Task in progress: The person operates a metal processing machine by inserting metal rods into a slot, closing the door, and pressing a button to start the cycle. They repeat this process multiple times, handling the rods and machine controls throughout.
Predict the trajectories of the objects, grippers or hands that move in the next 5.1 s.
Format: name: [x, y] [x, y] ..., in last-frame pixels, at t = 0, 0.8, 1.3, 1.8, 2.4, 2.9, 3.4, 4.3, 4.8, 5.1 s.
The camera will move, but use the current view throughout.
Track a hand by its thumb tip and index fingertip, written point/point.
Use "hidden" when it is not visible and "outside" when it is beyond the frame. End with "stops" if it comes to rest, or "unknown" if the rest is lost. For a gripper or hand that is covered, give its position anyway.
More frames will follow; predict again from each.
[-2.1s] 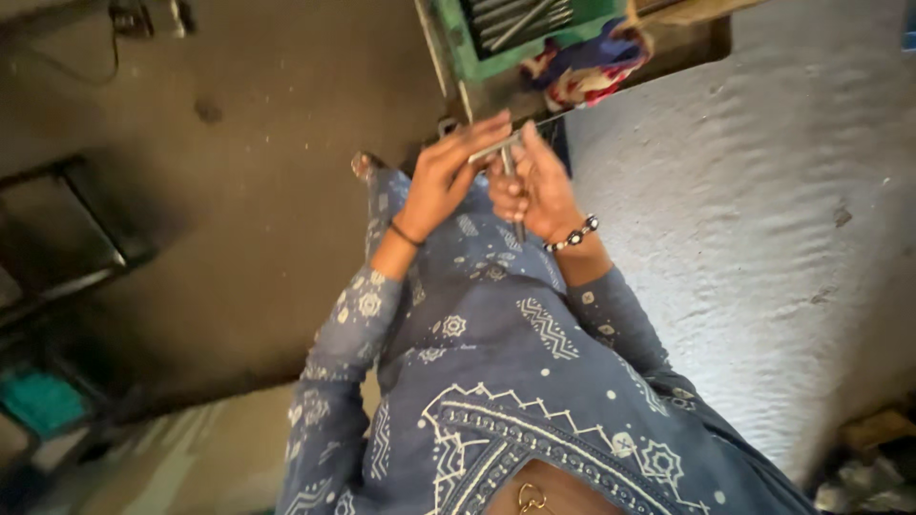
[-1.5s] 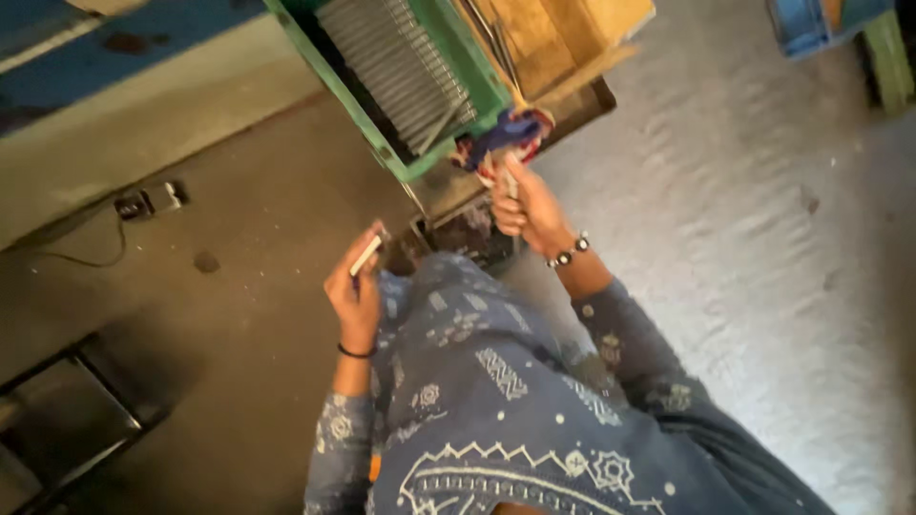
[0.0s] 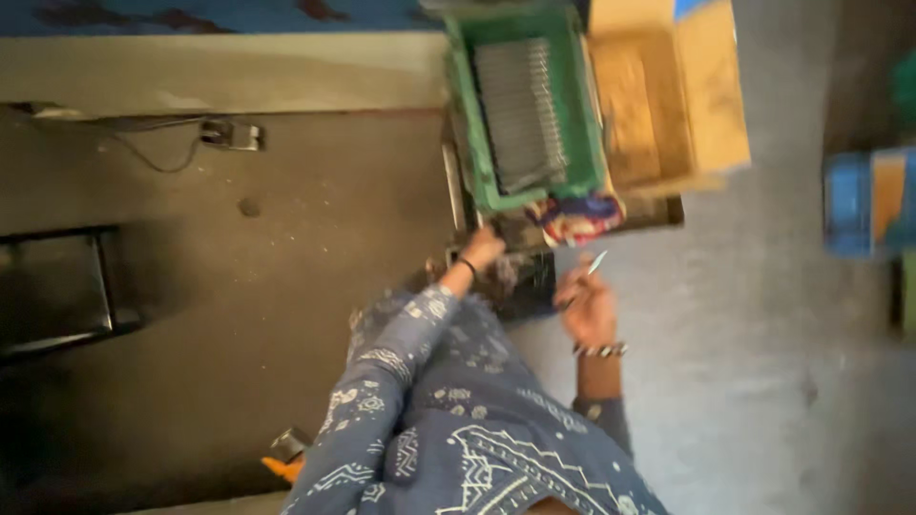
thick steel rod: [584, 278] [204, 375] [79, 422] outside outside outside outside outside outside hidden
left hand: [507, 231]/[508, 219] [179, 389]/[184, 372] [72, 442]/[77, 431] outside outside outside outside outside outside outside
right hand: [586, 267]/[584, 252] [221, 377]/[210, 365] [80, 424]/[80, 418] outside outside outside outside outside outside outside

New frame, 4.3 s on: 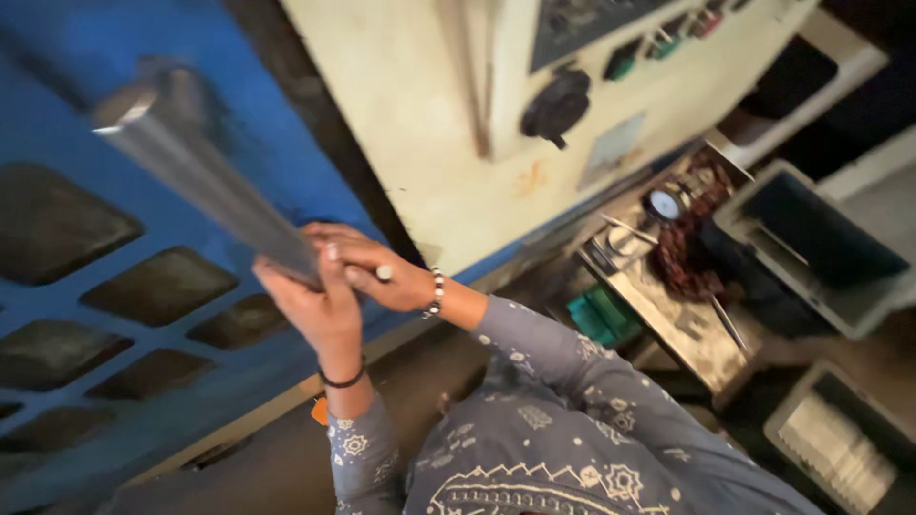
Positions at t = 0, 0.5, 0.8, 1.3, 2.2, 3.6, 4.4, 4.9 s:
thick steel rod: [382, 273] [485, 352] hidden hidden [715, 366] [707, 378] [707, 381] [708, 389]
thin steel rod: hidden hidden [529, 350] [579, 351] [667, 353] [683, 376] [664, 372] [681, 367]
machined steel rod: [728, 325] [728, 325] [728, 325] [709, 339] [705, 366] hidden [742, 412] hidden
flat notched metal gauge: [688, 323] [688, 323] [688, 323] [695, 341] [699, 358] [719, 381] [703, 377] [712, 375]
left hand: [329, 249]/[276, 242] [473, 379]/[460, 342] [560, 360]/[559, 354] [674, 352]/[693, 343] [690, 362]/[691, 364] [720, 371]/[717, 378] [693, 373]/[694, 377] [718, 373]/[716, 384]
right hand: [342, 278]/[311, 252] [457, 359]/[451, 299] [610, 335]/[624, 299] [705, 338]/[704, 338] [718, 360]/[703, 368] [697, 370]/[691, 397] [689, 375]/[683, 379] [692, 388]/[685, 396]

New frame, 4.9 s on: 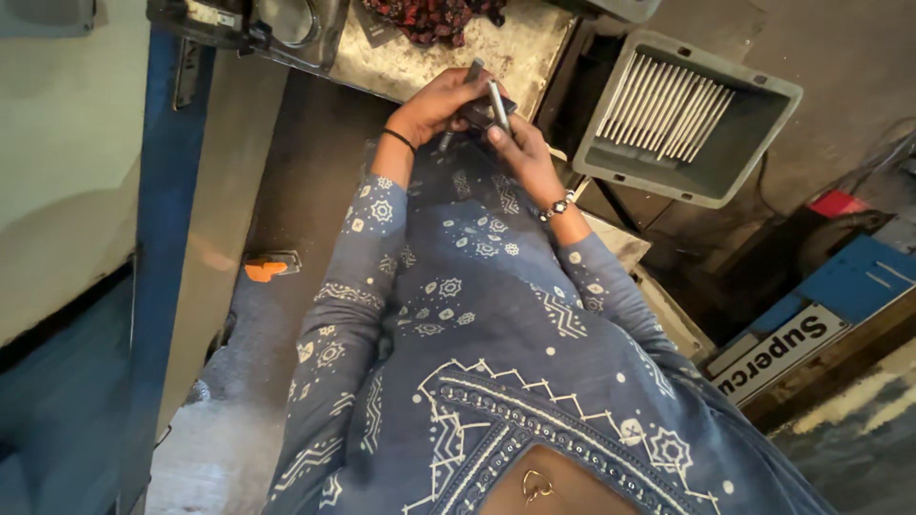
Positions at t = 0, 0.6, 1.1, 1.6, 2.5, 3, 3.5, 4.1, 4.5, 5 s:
thick steel rod: [499, 110] [529, 100] [494, 95] [484, 113] [570, 192] hidden hidden hidden hidden [628, 86]
thin steel rod: [461, 100] [433, 58] hidden hidden hidden [421, 142] [375, 205] [400, 152] [394, 160] [392, 164]
flat notched metal gauge: [484, 112] [463, 72] [453, 59] stops
dark U-shaped metal gauge: [378, 29] [378, 29] [402, 74] [420, 108] [433, 205] [476, 67] stops
left hand: [502, 84]/[509, 95] [454, 32]/[440, 35] [417, 76]/[404, 8] [425, 100]/[414, 81] [451, 199]/[436, 188] [425, 63]/[417, 55] [359, 139]/[358, 150] [405, 99]/[396, 85] [398, 106]/[387, 96] [392, 116]/[383, 105]
right hand: [479, 125]/[481, 132] [513, 94]/[516, 116] [481, 91]/[487, 108] [479, 87]/[465, 115] [571, 166]/[557, 174] [717, 111]/[720, 108] [692, 99]/[719, 107] [713, 91]/[703, 96] [580, 87]/[612, 84] [620, 98]/[642, 85]

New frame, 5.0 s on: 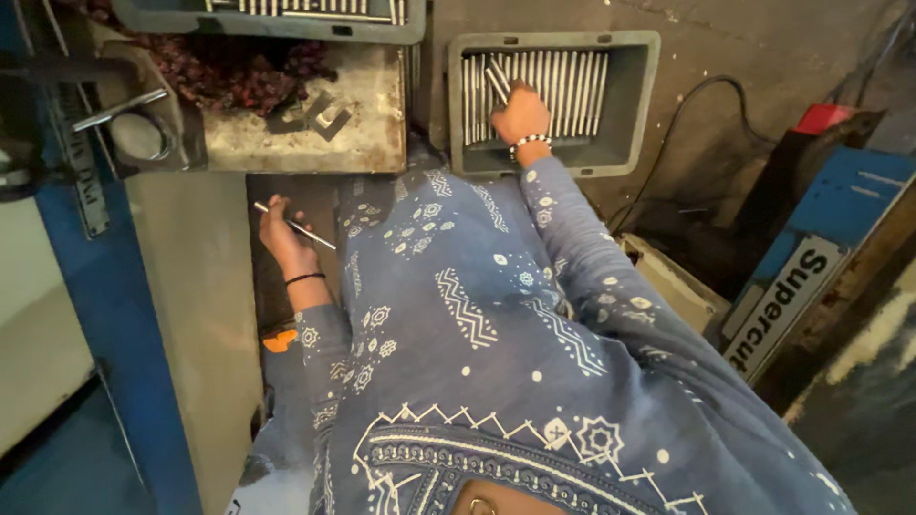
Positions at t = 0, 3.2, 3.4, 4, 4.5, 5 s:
thick steel rod: [498, 82] hidden hidden hidden hidden [212, 397]
thin steel rod: [295, 225] [261, 254] [263, 254] [278, 266] [262, 290] [195, 442]
left hand: [276, 183]/[271, 175] [248, 275]/[247, 243] [250, 275]/[250, 243] [267, 284]/[265, 254] [239, 307]/[252, 283] [160, 449]/[136, 423]

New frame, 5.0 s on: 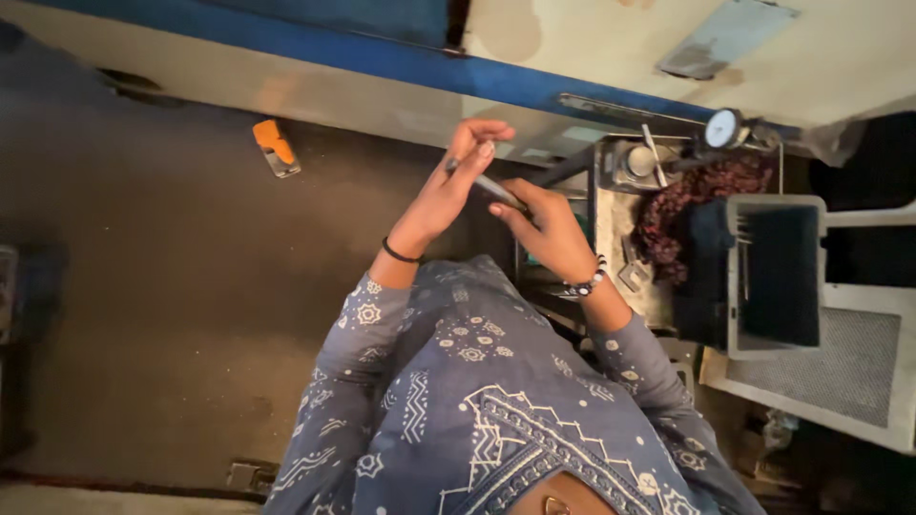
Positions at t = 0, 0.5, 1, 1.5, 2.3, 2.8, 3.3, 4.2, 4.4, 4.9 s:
thick steel rod: [501, 195] [509, 116] outside outside outside outside outside outside outside outside
blue sliding machine door with handle: [315, 21] [315, 21] [315, 21] outside outside outside outside outside outside outside
left hand: [485, 150]/[498, 130] [402, 83]/[405, 35] outside outside outside outside outside outside outside outside
right hand: [495, 212]/[495, 195] [486, 126]/[478, 129] outside outside outside outside outside outside outside outside

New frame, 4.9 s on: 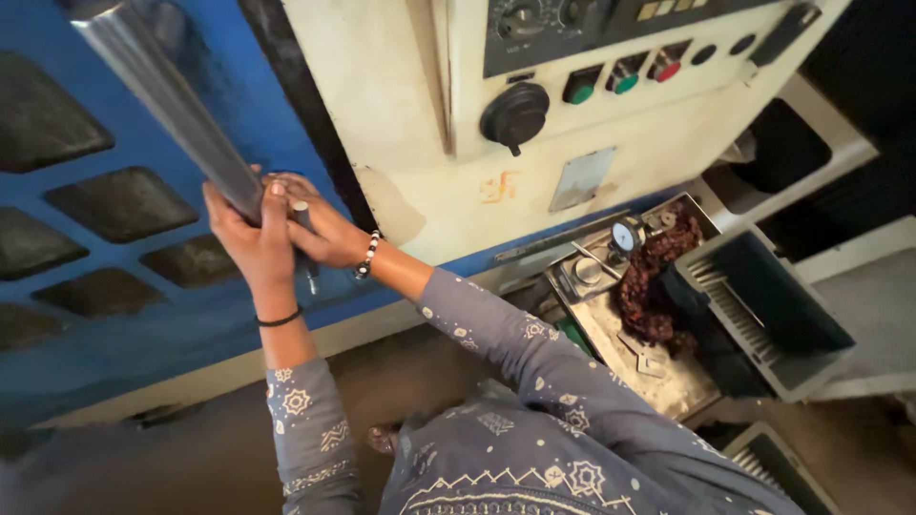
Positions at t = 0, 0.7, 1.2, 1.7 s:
blue sliding machine door with handle: [143, 200] [155, 205] [155, 216] [162, 203]
left hand: [274, 186]/[249, 174] [274, 184]/[245, 173] [258, 183]/[232, 173] [292, 192]/[259, 180]
right hand: [280, 225]/[259, 192] [281, 222]/[259, 186] [267, 223]/[239, 188] [293, 232]/[272, 194]

